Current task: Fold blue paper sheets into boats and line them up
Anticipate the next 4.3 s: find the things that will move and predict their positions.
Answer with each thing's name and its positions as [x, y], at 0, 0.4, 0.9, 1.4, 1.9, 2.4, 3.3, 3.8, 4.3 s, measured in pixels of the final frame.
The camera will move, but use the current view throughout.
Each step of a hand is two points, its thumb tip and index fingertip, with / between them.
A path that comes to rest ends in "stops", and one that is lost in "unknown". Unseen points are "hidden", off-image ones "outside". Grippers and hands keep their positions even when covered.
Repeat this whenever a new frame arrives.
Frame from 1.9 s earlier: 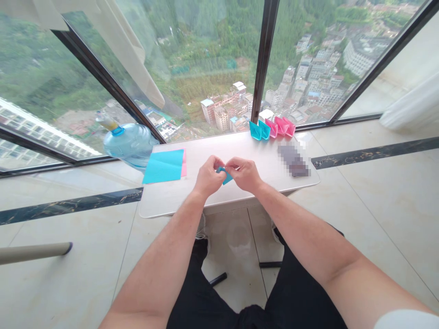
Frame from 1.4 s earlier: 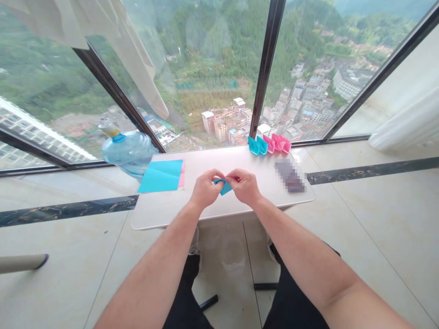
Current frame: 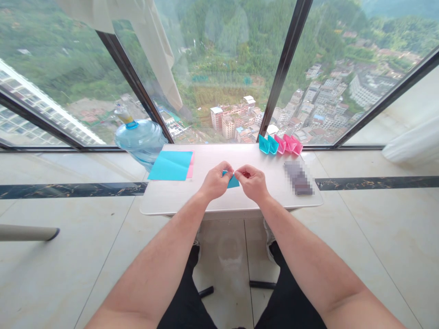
blue paper boat: [232, 180] [232, 175] [225, 169] [226, 170] [231, 173] [234, 177] [232, 174] [232, 175] [231, 171]
left hand: [231, 173]/[232, 175] [230, 171]/[233, 173] [228, 169]/[223, 161] [225, 170]/[219, 159] [232, 174]/[230, 167] [229, 178]/[231, 172] [232, 174]/[230, 170] [231, 176]/[230, 169] [226, 170]/[227, 163]
right hand: [237, 173]/[236, 177] [239, 174]/[236, 174] [239, 175]/[235, 175] [243, 176]/[237, 168] [235, 177]/[233, 174] [238, 185]/[235, 183] [236, 178]/[232, 174] [235, 182]/[231, 174] [236, 174]/[235, 166]

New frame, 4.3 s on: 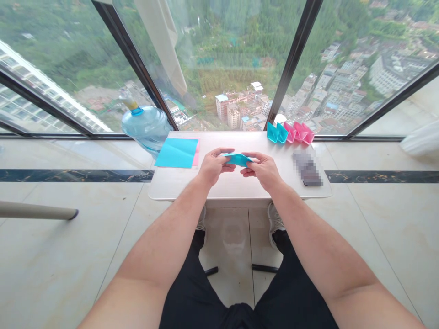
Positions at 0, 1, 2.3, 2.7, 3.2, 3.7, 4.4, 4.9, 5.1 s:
blue paper boat: [237, 159] [238, 159] [239, 163] [239, 163] [240, 165] [240, 166] [241, 172] stops
left hand: [232, 158]/[234, 151] [228, 158]/[233, 150] [240, 162]/[237, 159] [238, 161]/[235, 162] [236, 160]/[235, 162] [237, 161]/[235, 165] [236, 167]/[234, 169] [234, 167]/[235, 165] [232, 167]/[233, 165]
right hand: [242, 162]/[241, 155] [249, 160]/[244, 152] [241, 163]/[242, 159] [241, 164]/[243, 163] [245, 162]/[244, 164] [246, 163]/[247, 168] [244, 166]/[248, 172] stops

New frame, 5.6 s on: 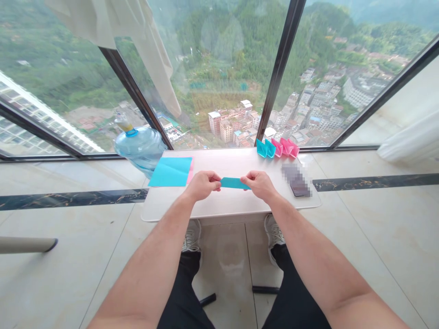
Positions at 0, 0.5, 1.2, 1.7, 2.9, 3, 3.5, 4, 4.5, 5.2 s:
blue paper boat: [233, 183] [233, 183] [227, 177] [229, 176] [225, 173] [226, 173] [249, 154] [254, 146] stops
left hand: [221, 185]/[222, 184] [215, 184]/[217, 183] [228, 168]/[224, 166] [236, 177]/[230, 172] [226, 174]/[221, 169] [226, 174]/[222, 169] [234, 182]/[230, 170] stops
right hand: [241, 178]/[245, 184] [244, 181]/[245, 184] [235, 175]/[238, 178] [233, 184]/[230, 182] [229, 191]/[228, 187] [231, 191]/[228, 190] [251, 170]/[250, 173] [256, 159]/[257, 160] stops

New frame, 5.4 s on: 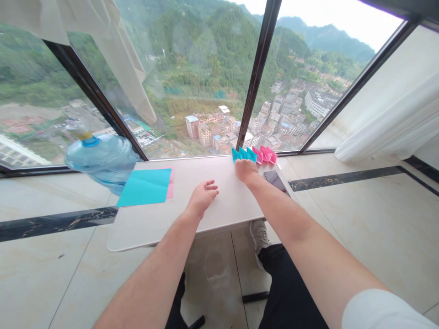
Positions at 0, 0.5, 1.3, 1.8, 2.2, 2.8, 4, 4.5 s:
blue paper sheet: [146, 186] [146, 186] [151, 185] [152, 184] [154, 184] [153, 184] [147, 170] [220, 188]
left hand: [218, 194]/[216, 182] [206, 188]/[205, 181] [168, 193]/[154, 188] [174, 193]/[155, 187] [171, 192]/[156, 187] [174, 193]/[164, 194] [155, 183]/[157, 184] [202, 184]/[199, 187]
right hand: [240, 167]/[239, 166] [235, 176]/[236, 180] [226, 192]/[227, 197] [223, 196]/[223, 200] [222, 196]/[222, 201] [221, 197]/[222, 202] [223, 197]/[223, 202] [234, 176]/[235, 179]

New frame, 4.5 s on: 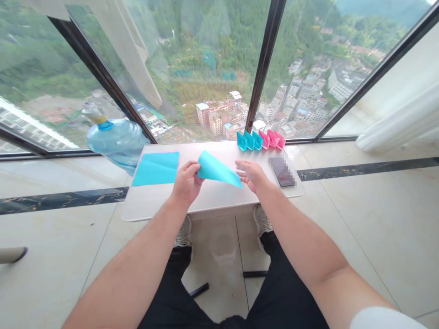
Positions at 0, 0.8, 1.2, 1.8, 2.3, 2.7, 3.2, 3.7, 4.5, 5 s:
blue paper sheet: [219, 170] [222, 172] [221, 172] [221, 168] [221, 163] [220, 166] [220, 169] [221, 169] [222, 171] [234, 196]
left hand: [201, 165]/[198, 168] [207, 169]/[204, 172] [208, 172]/[203, 175] [207, 172]/[203, 170] [204, 170]/[200, 166] [207, 165]/[201, 170] [208, 167]/[200, 172] [207, 167]/[201, 173] [210, 168]/[204, 175] [227, 182]/[220, 186]
right hand: [235, 160]/[236, 163] [233, 168]/[232, 166] [232, 171]/[234, 171] [236, 168]/[235, 164] [233, 169]/[233, 163] [231, 168]/[231, 167] [232, 164]/[236, 168] [232, 165]/[236, 169] [232, 165]/[234, 163] [225, 176]/[227, 178]

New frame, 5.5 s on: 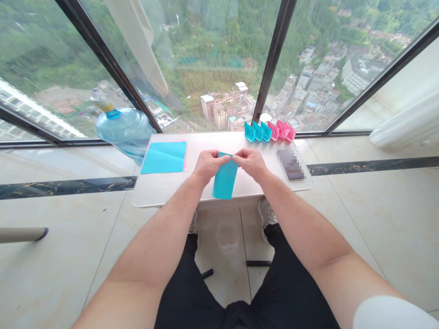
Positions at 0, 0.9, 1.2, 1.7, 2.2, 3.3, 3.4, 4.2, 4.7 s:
blue paper sheet: [226, 176] [228, 177] [230, 176] [233, 170] [235, 162] [231, 161] [230, 166] [225, 163] [230, 173]
left hand: [233, 158]/[226, 161] [226, 151]/[222, 158] [232, 157]/[225, 164] [232, 160]/[227, 164] [229, 164]/[224, 169] [223, 159]/[223, 163] [227, 162]/[226, 166] [213, 158]/[213, 162] [228, 164]/[228, 169]
right hand: [233, 157]/[235, 160] [235, 158]/[237, 161] [237, 156]/[240, 160] [242, 152]/[246, 155] [249, 148]/[252, 151] [241, 155]/[242, 144] [234, 160]/[230, 158] [256, 148]/[255, 148] [236, 158]/[236, 162]

